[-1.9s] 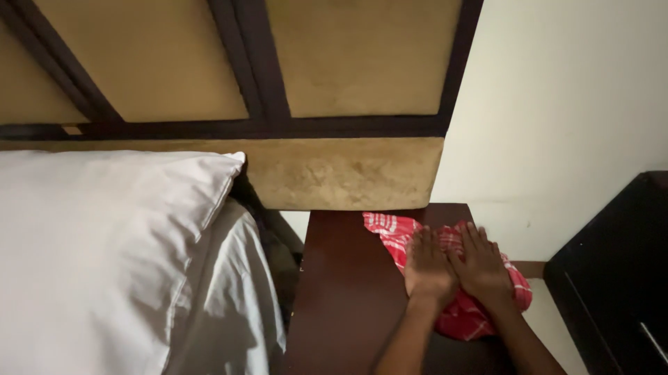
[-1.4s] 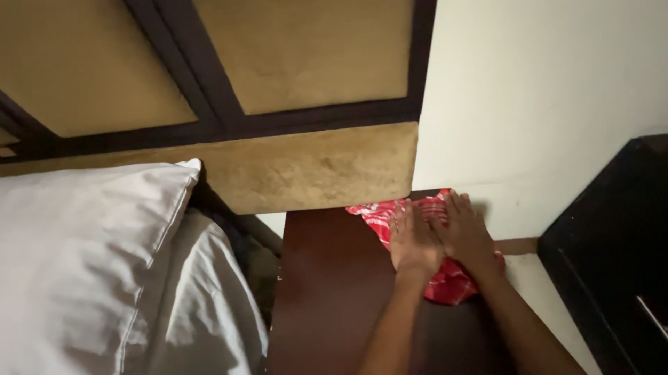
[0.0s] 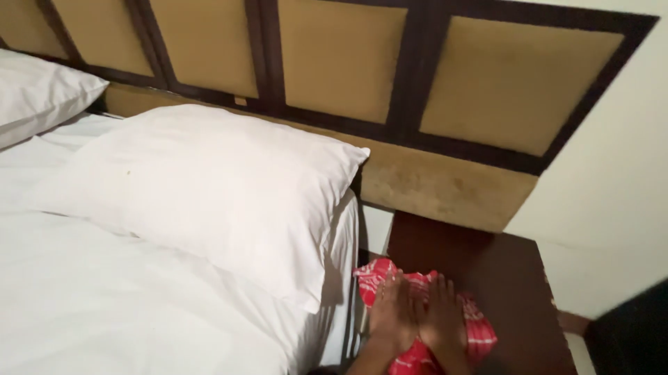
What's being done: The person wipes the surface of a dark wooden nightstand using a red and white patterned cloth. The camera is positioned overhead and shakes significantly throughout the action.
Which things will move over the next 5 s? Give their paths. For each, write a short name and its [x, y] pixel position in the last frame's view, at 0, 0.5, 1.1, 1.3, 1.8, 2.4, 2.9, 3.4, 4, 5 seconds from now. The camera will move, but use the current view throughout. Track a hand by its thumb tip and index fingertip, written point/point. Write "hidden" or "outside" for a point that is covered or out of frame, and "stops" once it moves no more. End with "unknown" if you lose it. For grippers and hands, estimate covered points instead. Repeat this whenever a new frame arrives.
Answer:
red and white patterned cloth: [426, 318] [427, 294] [432, 262] [431, 259] [431, 252] [438, 286] [434, 305] [425, 325] [451, 339] [541, 335]
left hand: [418, 298]/[404, 276] [417, 273]/[405, 251] [418, 245]/[411, 228] [419, 245]/[413, 224] [423, 233]/[413, 217] [426, 267]/[419, 249] [417, 284]/[410, 261] [410, 298]/[399, 276] [444, 318]/[433, 290] [542, 317]/[527, 286]
right hand: [418, 298]/[436, 276] [420, 274]/[435, 251] [423, 243]/[430, 226] [424, 237]/[430, 223] [426, 242]/[427, 229] [431, 269]/[437, 256] [422, 282]/[428, 266] [413, 297]/[422, 276] [447, 314]/[458, 292] [540, 313]/[559, 296]

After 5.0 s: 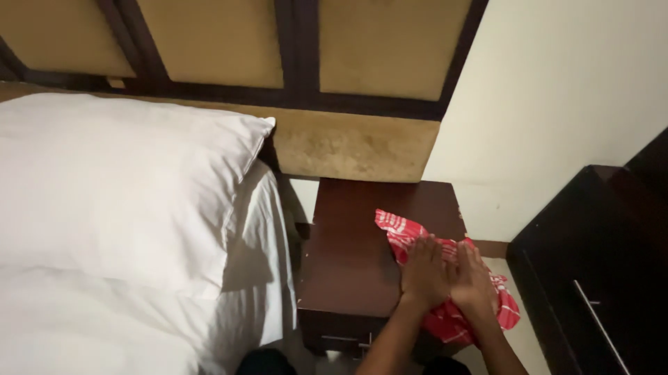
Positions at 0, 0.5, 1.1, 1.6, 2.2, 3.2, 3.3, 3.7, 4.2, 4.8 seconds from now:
red and white patterned cloth: [451, 279] [394, 272] [366, 222] [368, 222] [364, 212] [422, 248] [426, 253] [396, 263] [351, 255] [447, 272]
left hand: [448, 264]/[437, 239] [385, 263]/[376, 247] [359, 205]/[348, 193] [362, 203]/[350, 189] [353, 196]/[345, 182] [409, 230]/[397, 211] [414, 236]/[402, 217] [386, 247]/[377, 226] [342, 238]/[334, 217] [434, 255]/[426, 231]
right hand: [449, 261]/[463, 243] [388, 256]/[395, 240] [361, 205]/[367, 189] [363, 202]/[370, 187] [355, 195]/[364, 178] [412, 230]/[420, 212] [418, 235]/[425, 217] [390, 245]/[399, 225] [348, 238]/[357, 219] [440, 254]/[445, 233]

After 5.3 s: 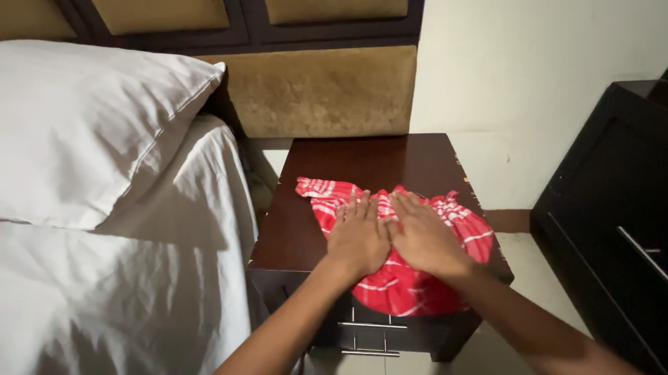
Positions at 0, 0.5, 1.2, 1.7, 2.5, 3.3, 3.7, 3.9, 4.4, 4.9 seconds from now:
red and white patterned cloth: [403, 245] [346, 246] [394, 244] [443, 244] [354, 236] [445, 246] [421, 249] [387, 250] [351, 244] [423, 251]
left hand: [383, 220]/[371, 196] [325, 223]/[316, 199] [376, 221]/[364, 197] [420, 224]/[408, 197] [337, 211]/[327, 188] [425, 223]/[411, 194] [400, 225]/[387, 198] [368, 226]/[355, 201] [331, 222]/[319, 196] [404, 227]/[392, 199]
right hand: [391, 221]/[395, 195] [333, 223]/[338, 196] [383, 221]/[386, 197] [429, 222]/[430, 197] [343, 213]/[347, 189] [432, 218]/[432, 195] [406, 222]/[406, 198] [375, 223]/[376, 199] [337, 219]/[338, 194] [410, 223]/[411, 200]

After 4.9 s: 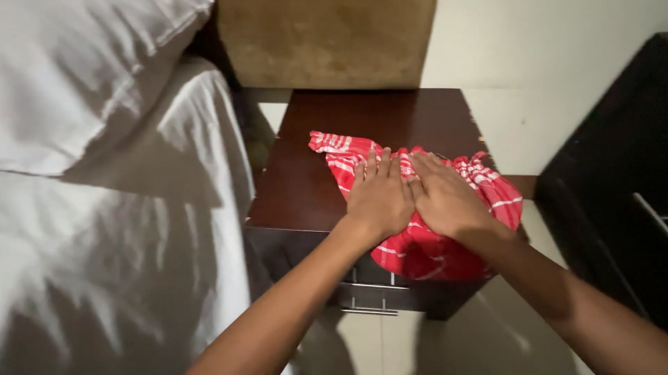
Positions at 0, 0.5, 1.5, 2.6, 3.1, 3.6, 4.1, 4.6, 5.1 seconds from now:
red and white patterned cloth: [426, 208] [443, 210] [352, 203] [413, 211] [349, 201] [405, 203] [450, 207] [385, 204] [378, 205]
left hand: [407, 184]/[394, 155] [422, 185]/[408, 158] [332, 181]/[320, 155] [394, 187]/[380, 161] [327, 180]/[315, 155] [386, 182]/[372, 155] [430, 185]/[417, 157] [365, 183]/[351, 158] [359, 185]/[346, 158]
right hand: [413, 179]/[415, 155] [429, 180]/[429, 156] [340, 179]/[340, 154] [400, 183]/[401, 160] [334, 176]/[335, 152] [393, 177]/[394, 154] [438, 181]/[438, 157] [371, 179]/[371, 155] [366, 181]/[367, 158]

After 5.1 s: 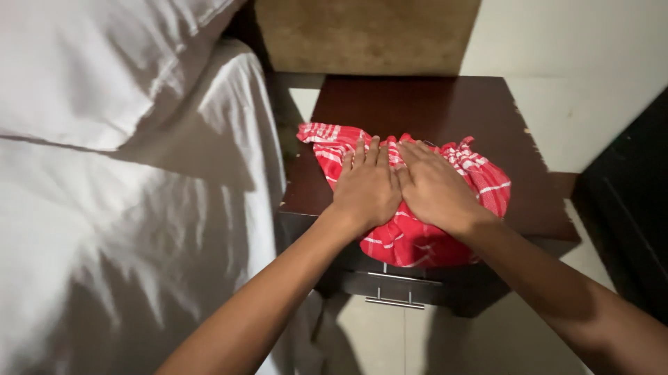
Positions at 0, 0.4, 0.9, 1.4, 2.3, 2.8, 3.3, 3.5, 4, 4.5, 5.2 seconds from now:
red and white patterned cloth: [412, 194] [478, 200] [471, 200] [386, 193] [477, 206] [422, 203] [344, 206] [342, 203] [354, 135] [359, 140] [361, 183]
left hand: [394, 172]/[381, 144] [460, 177]/[446, 147] [450, 176]/[437, 149] [366, 171]/[353, 147] [457, 184]/[442, 152] [401, 180]/[389, 153] [319, 183]/[309, 159] [321, 176]/[309, 153] [331, 113]/[320, 95] [341, 120]/[331, 96] [349, 162]/[341, 130]
right hand: [401, 168]/[403, 145] [468, 171]/[469, 148] [457, 170]/[457, 147] [372, 168]/[372, 145] [466, 178]/[463, 154] [409, 176]/[409, 152] [326, 182]/[328, 157] [327, 176]/[328, 152] [336, 112]/[343, 93] [345, 118]/[351, 89] [355, 160]/[363, 127]

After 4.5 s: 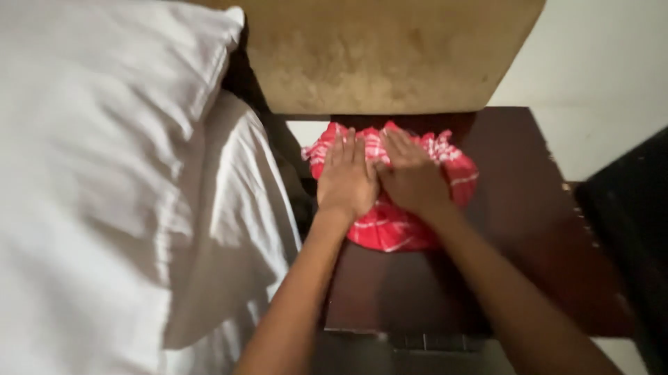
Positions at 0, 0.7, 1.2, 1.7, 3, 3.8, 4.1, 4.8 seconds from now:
red and white patterned cloth: [391, 184] [403, 236] [391, 205] [396, 215] [413, 219] [471, 264] [455, 249] [414, 223]
left hand: [371, 163]/[358, 136] [389, 215]/[378, 179] [375, 191]/[359, 157] [381, 195]/[370, 161] [400, 195]/[396, 167] [458, 244]/[463, 204] [435, 224]/[441, 190] [412, 195]/[406, 173]
right hand: [378, 164]/[383, 133] [394, 210]/[399, 175] [376, 179]/[380, 145] [386, 189]/[396, 165] [402, 181]/[408, 159] [471, 233]/[487, 197] [447, 218]/[467, 186] [411, 196]/[421, 169]

